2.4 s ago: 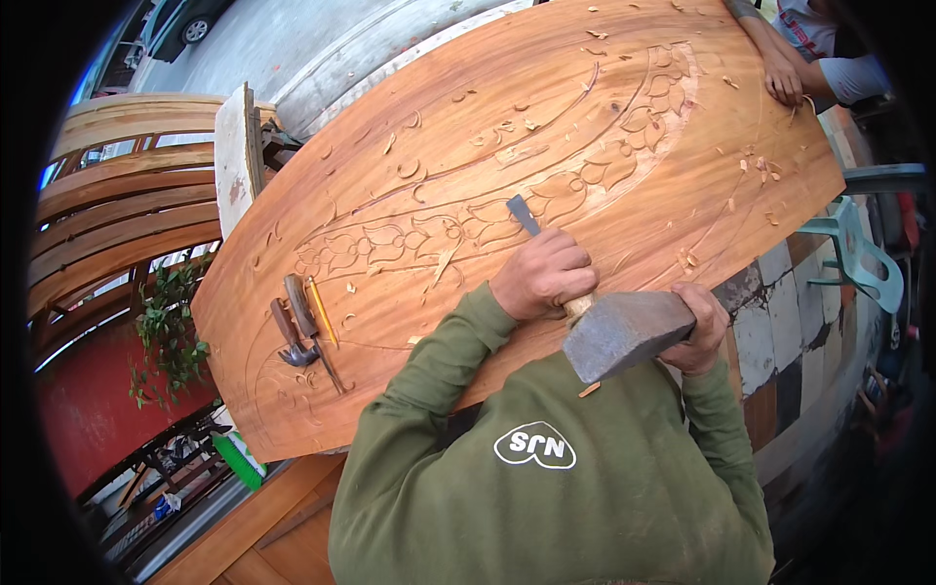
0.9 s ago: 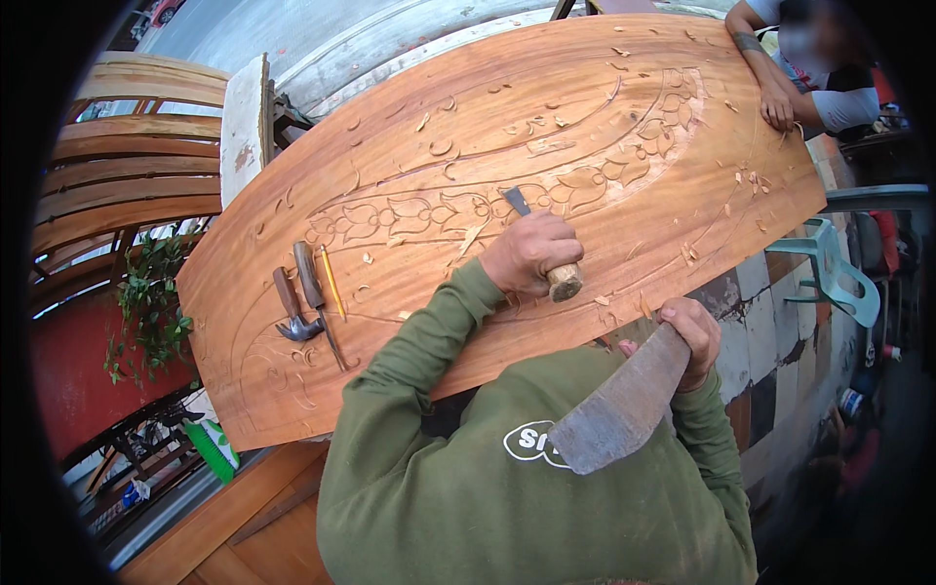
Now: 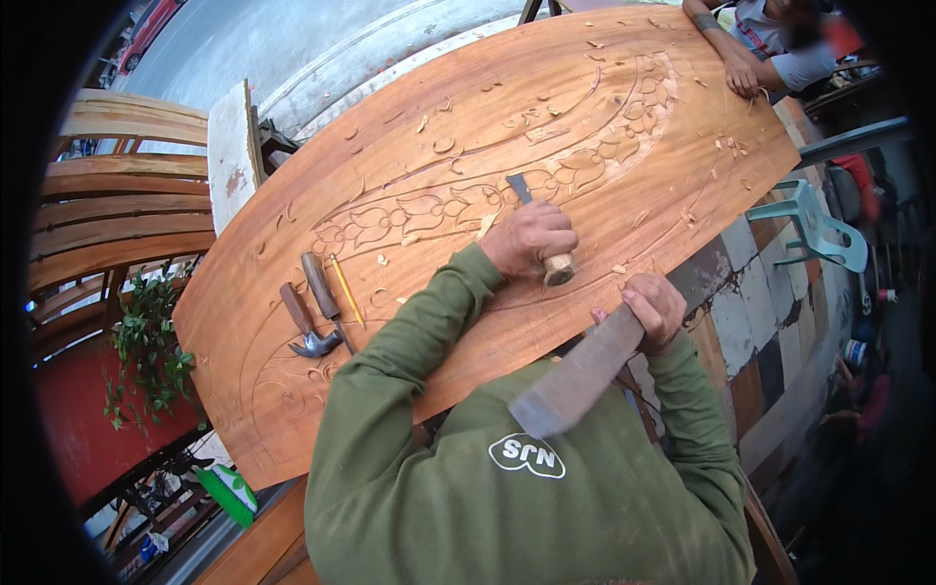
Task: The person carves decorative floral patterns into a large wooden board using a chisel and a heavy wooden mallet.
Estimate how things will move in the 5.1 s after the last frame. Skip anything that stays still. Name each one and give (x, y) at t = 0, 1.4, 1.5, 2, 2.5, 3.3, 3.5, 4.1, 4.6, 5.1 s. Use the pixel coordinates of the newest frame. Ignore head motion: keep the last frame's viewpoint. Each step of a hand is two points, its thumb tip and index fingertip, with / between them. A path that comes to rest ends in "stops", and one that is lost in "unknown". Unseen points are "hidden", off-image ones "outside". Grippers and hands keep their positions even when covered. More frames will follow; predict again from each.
wooden-handled flat chisel: (541, 233) (578, 225) (577, 223) (577, 225) (573, 226) (553, 229) (553, 226) (566, 219) (571, 202) (581, 213)
dark wooden block mallet: (585, 373) (615, 345) (636, 358) (641, 366) (582, 293) (570, 311) (567, 310) (572, 302) (574, 271) (603, 290)
left hand: (563, 261)/(564, 247) (599, 252)/(604, 241) (600, 248)/(603, 236) (602, 255)/(600, 245) (594, 260)/(592, 249) (570, 253)/(569, 249) (571, 251)/(570, 247) (586, 241)/(587, 233) (596, 244)/(593, 227) (606, 243)/(610, 228)
right hand: (603, 304)/(619, 278) (620, 339)/(664, 313) (624, 330)/(670, 307) (622, 310)/(660, 280) (620, 295)/(644, 263) (616, 317)/(635, 288) (611, 314)/(632, 286) (611, 295)/(640, 272) (623, 288)/(629, 248) (630, 288)/(660, 254)

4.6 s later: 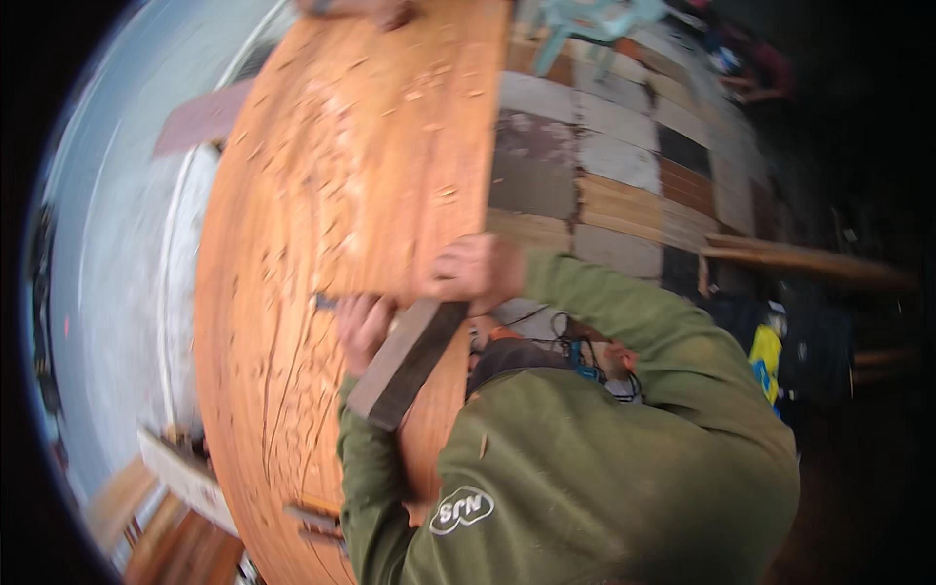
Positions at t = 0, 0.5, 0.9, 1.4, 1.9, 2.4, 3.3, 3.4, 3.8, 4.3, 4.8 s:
wooden-handled flat chisel: (355, 312) (372, 306) (363, 322) (384, 342) (369, 341) (369, 339) (346, 340) (375, 331) (373, 320) (353, 318) (376, 317)
dark wooden block mallet: (412, 355) (442, 351) (477, 379) (510, 400) (516, 430) (500, 424) (444, 376) (460, 380) (481, 391) (415, 346) (468, 393)
left hand: (406, 315)/(391, 306) (413, 304)/(401, 294) (401, 313)/(390, 319) (427, 343)/(413, 335) (408, 338)/(393, 332) (407, 343)/(396, 334) (363, 312)/(352, 320) (413, 331)/(402, 328) (409, 320)/(398, 316) (393, 311)/(376, 305) (413, 313)/(403, 311)
right hand: (466, 312)/(428, 293) (463, 319)/(445, 284) (482, 357)/(473, 300) (475, 363)/(474, 313) (478, 380)/(478, 338) (454, 357)/(442, 338) (465, 355)/(455, 318) (477, 355)/(472, 317) (469, 354)/(469, 314) (448, 328)/(434, 289) (474, 370)/(468, 323)

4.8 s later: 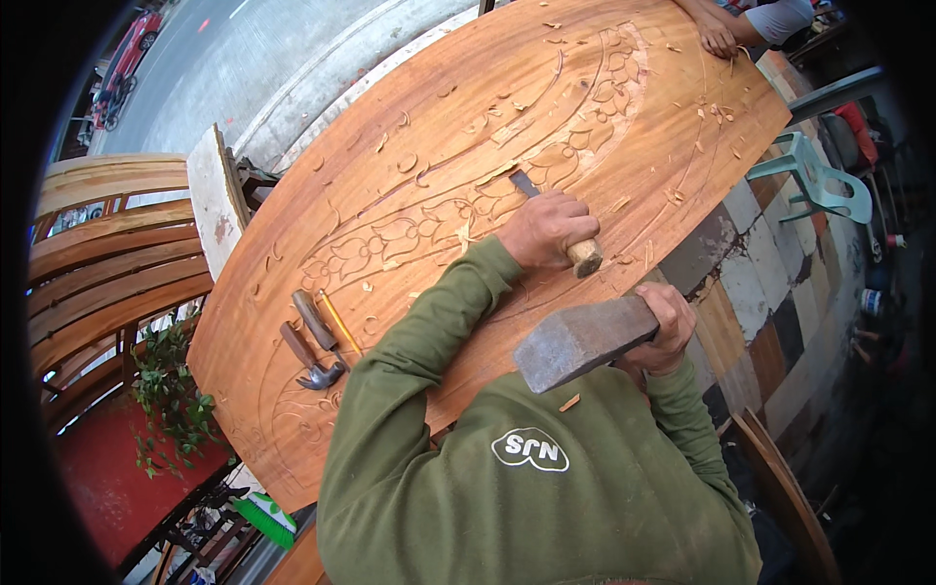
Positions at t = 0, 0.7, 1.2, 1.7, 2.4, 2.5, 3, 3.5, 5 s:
wooden-handled flat chisel: (556, 222) (537, 220) (531, 231) (524, 228) (531, 247) (533, 246) (509, 241) (502, 234) (514, 220)
dark wooden block mallet: (589, 339) (576, 313) (574, 320) (557, 293) (561, 323) (565, 335) (581, 394) (530, 302) (545, 292)
left hand: (584, 246)/(584, 237) (570, 252)/(564, 235) (560, 263)/(561, 249) (557, 259)/(552, 248) (561, 288)/(558, 266) (561, 281)/(559, 262) (534, 269)/(531, 253) (525, 273)/(521, 255) (543, 247)/(535, 234)
right hand: (606, 327)/(644, 289) (600, 287)/(622, 256) (598, 312)/(629, 277) (592, 291)/(614, 255) (594, 305)/(616, 271) (595, 314)/(618, 281) (575, 333)/(616, 297) (582, 294)/(587, 264) (584, 293)/(603, 257)

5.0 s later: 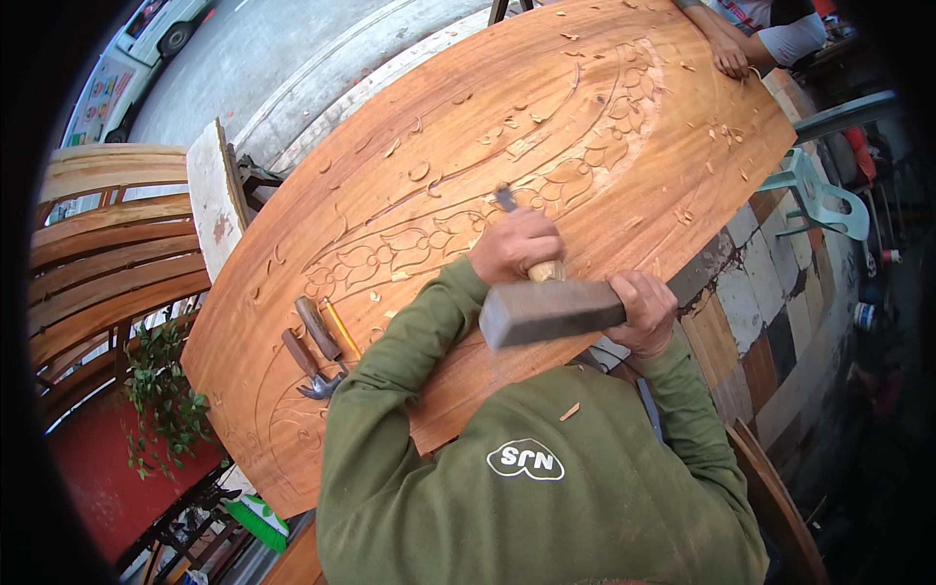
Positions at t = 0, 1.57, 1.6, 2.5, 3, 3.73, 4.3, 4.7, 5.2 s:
wooden-handled flat chisel: (528, 237) (454, 296) (453, 302) (454, 304) (432, 275) (449, 139) (467, 134) (470, 137) (451, 133)
dark wooden block mallet: (556, 310) (675, 173) (674, 173) (674, 172) (685, 180) (648, 132) (566, 27) (493, 47) (503, 44)
left hand: (556, 265)/(549, 252) (488, 309)/(448, 259) (489, 308)/(447, 260) (487, 303)/(435, 282) (458, 255)/(419, 260) (425, 85)/(427, 89) (454, 81)/(458, 90) (463, 84)/(464, 98) (420, 88)/(448, 86)
right hand: (593, 311)/(615, 278) (662, 211)/(664, 200) (663, 210)/(664, 201) (666, 210)/(663, 202) (680, 217)/(673, 192) (658, 183)/(647, 142) (543, 37)/(542, 13) (510, 77)/(476, 46) (529, 68)/(492, 29)

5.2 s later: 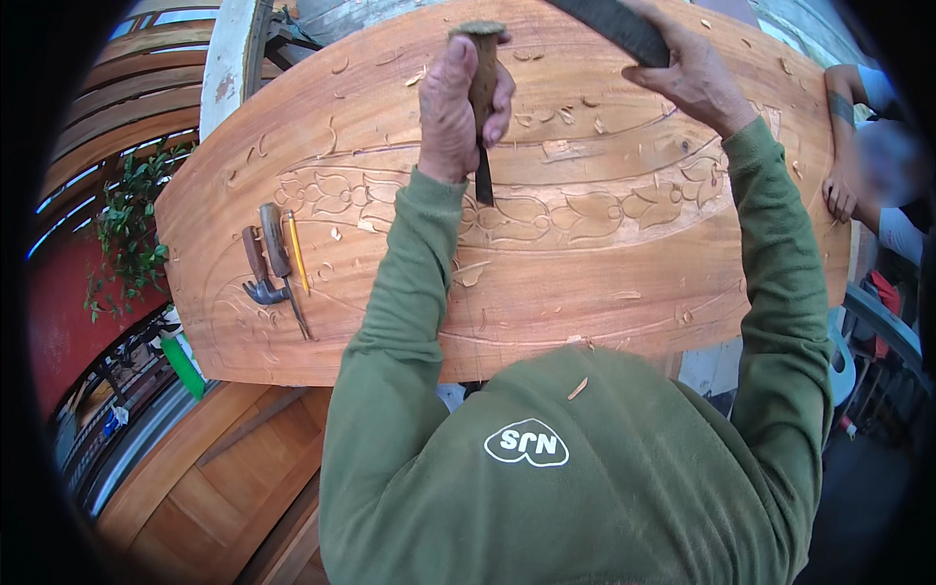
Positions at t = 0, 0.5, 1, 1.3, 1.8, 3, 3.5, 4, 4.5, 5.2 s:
wooden-handled flat chisel: (481, 108) (504, 107) (503, 105) (516, 106) (523, 107) (545, 112) (571, 118) (592, 133) (514, 116) (517, 125)
dark wooden block mallet: (614, 23) (603, 14) (609, 17) (638, 19) (622, 26) (663, 44) (635, 51) (704, 72) (705, 85) (599, 42)
left hand: (464, 39)/(511, 42) (510, 41)/(513, 53) (506, 38)/(519, 48) (524, 40)/(529, 49) (528, 39)/(541, 52) (564, 40)/(582, 56) (606, 63)/(603, 72) (640, 92)/(632, 102) (511, 45)/(504, 54) (513, 57)/(504, 69)
right hand: (629, 68)/outside (613, 55)/outside (617, 59)/outside (619, 46)/outside (633, 73)/outside (663, 93)/(672, 36) (681, 104)/(675, 42) (686, 130)/(704, 70) (688, 134)/(717, 77) (603, 23)/outside

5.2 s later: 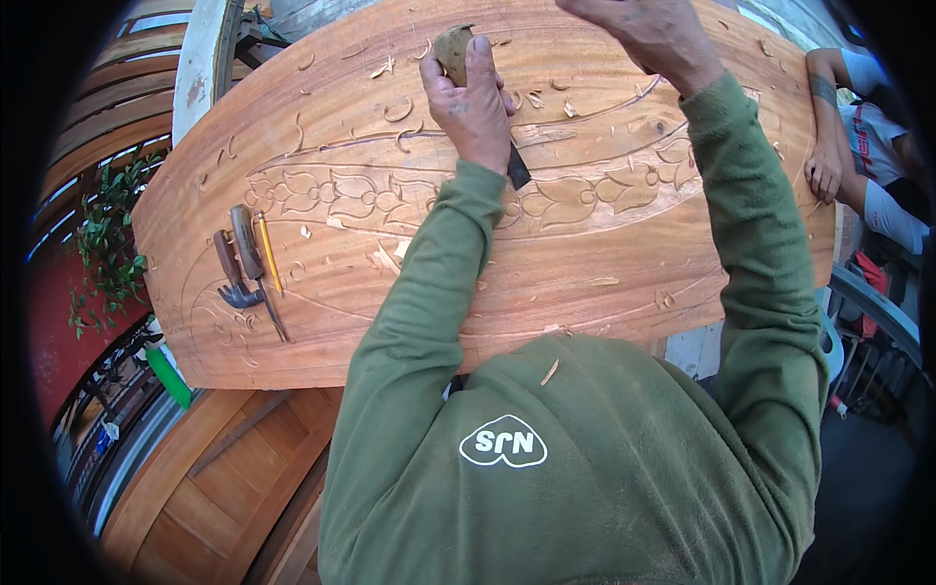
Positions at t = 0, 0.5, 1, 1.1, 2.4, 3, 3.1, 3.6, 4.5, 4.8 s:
wooden-handled flat chisel: (487, 110) (496, 108) (513, 110) (520, 107) (577, 124) (584, 131) (546, 158) (521, 93) (538, 93) (551, 94)
dark wooden block mallet: (571, 23) (484, 9) (526, 14) (554, 5) (708, 72) (723, 159) (743, 196) (739, 113) (639, 13) (588, 13)
left hand: (482, 40)/(474, 54) (494, 42)/(485, 59) (525, 44)/(512, 58) (537, 46)/(524, 58) (633, 93)/(623, 95) (615, 112)/(622, 128) (547, 120)/(582, 112) (505, 21)/(518, 38) (557, 29)/(558, 47) (570, 34)/(568, 49)
right hand: (574, 3)/outside (589, 23)/outside (623, 44)/outside (627, 46)/outside (678, 123)/(692, 63) (688, 207)/(724, 162) (703, 230)/(737, 200) (699, 164)/(735, 120) (636, 41)/outside (649, 62)/outside

